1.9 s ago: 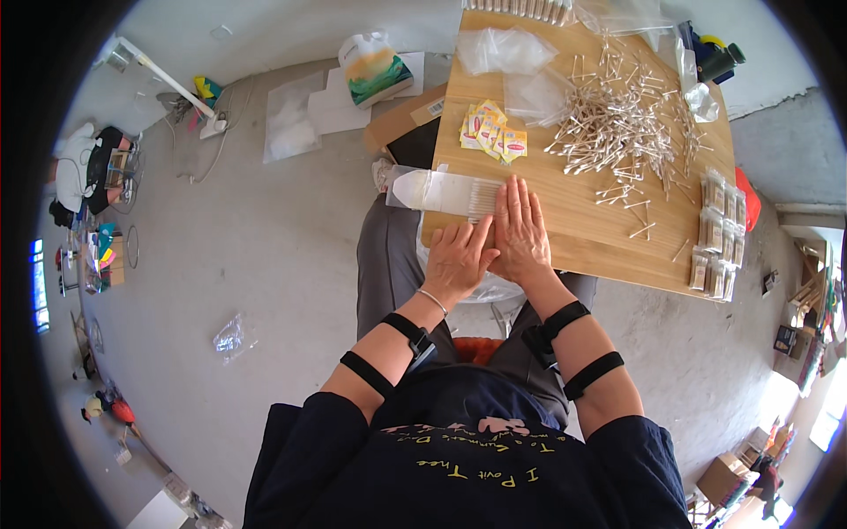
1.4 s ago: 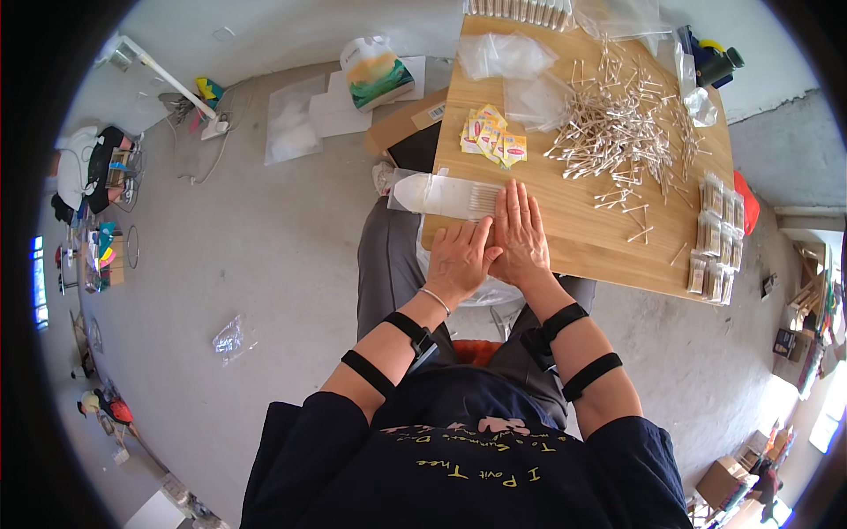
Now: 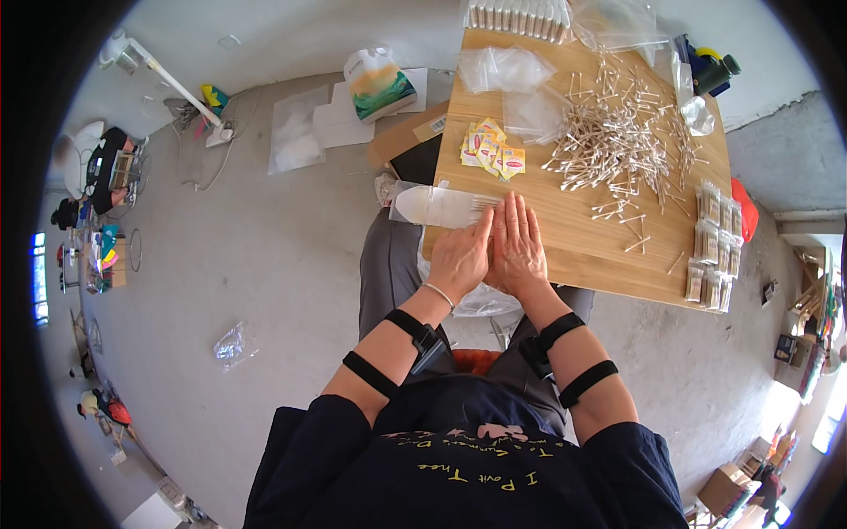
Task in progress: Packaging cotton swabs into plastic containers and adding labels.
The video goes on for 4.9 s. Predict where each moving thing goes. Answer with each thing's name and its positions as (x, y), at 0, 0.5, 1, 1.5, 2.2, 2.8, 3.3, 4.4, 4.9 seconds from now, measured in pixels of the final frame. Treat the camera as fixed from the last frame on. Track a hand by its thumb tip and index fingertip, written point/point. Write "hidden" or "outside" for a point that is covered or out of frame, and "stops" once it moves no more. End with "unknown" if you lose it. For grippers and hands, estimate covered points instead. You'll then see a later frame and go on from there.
row of cotton swabs: (482, 209) (481, 209) (479, 210) (481, 217) (479, 216) (475, 216) (470, 213) hidden (423, 208)
left hand: (485, 240)/(487, 208) (487, 234)/(489, 197) (486, 229)/(486, 202) (464, 205)/(464, 179) (464, 197)/(476, 176) (453, 196)/(466, 175) (449, 196)/(457, 175) (402, 175)/(417, 173) (404, 177)/(423, 192)
right hand: (484, 249)/(502, 202) (478, 251)/(502, 201) (461, 267)/(500, 203) (459, 268)/(500, 207) (461, 244)/(497, 206) (460, 244)/(490, 206) unknown

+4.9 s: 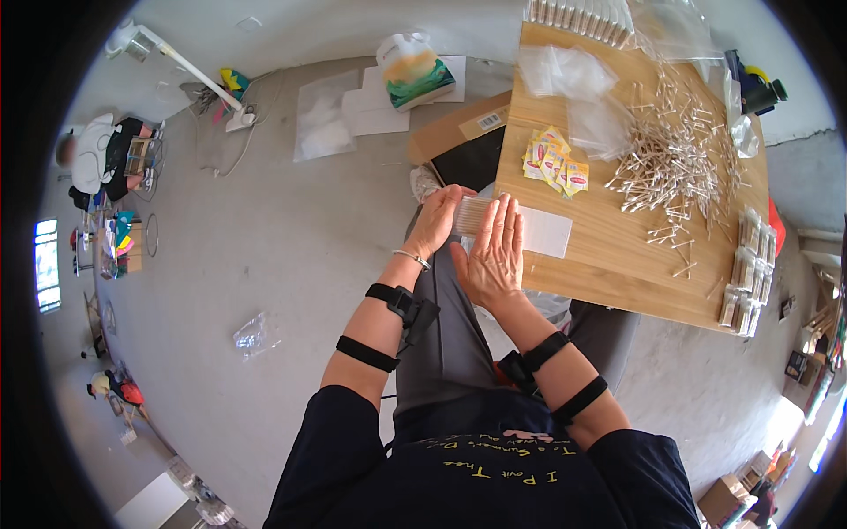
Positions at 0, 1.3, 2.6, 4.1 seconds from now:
yellow paper label: (577, 176) (577, 176) (576, 172) (492, 220)
left hand: (457, 183)/(473, 198) (468, 190)/(467, 207) stops
right hand: (453, 248)/(494, 200) (475, 256)/(516, 214) (565, 184)/(589, 171) (504, 216)/(506, 209)

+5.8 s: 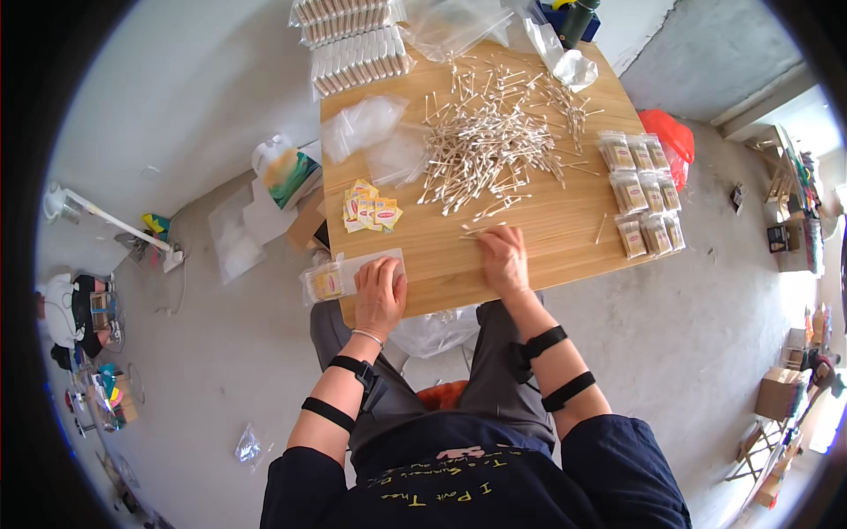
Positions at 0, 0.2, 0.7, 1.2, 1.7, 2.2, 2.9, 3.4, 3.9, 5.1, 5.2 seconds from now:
few loose cotton swabs: (482, 231) (430, 250) (432, 273) stops
small bunch of cotton swabs: (500, 206) (500, 206) (496, 209) (434, 249) (433, 247) (433, 247) (426, 241) (426, 257) (419, 260) (418, 254) (419, 253)
left hand: (401, 278)/(397, 259) (402, 277)/(398, 254) (408, 280)/(416, 255) (411, 280)/(415, 267) (413, 278)/(414, 269) (414, 277)/(414, 270) (409, 276)/(410, 267) (411, 276)/(401, 248) (410, 277)/(388, 242) (415, 280)/(395, 250) (414, 281)/(395, 250)
right hand: (483, 244)/(478, 234) (439, 264)/(429, 253) (498, 220)/(496, 204) (467, 258)/(458, 240) (511, 236)/(515, 210) (456, 331)/(460, 328) (442, 245)/(442, 238) (451, 260)/(443, 242) (433, 281)/(427, 248) (440, 256)/(441, 252) (440, 256)/(441, 252)

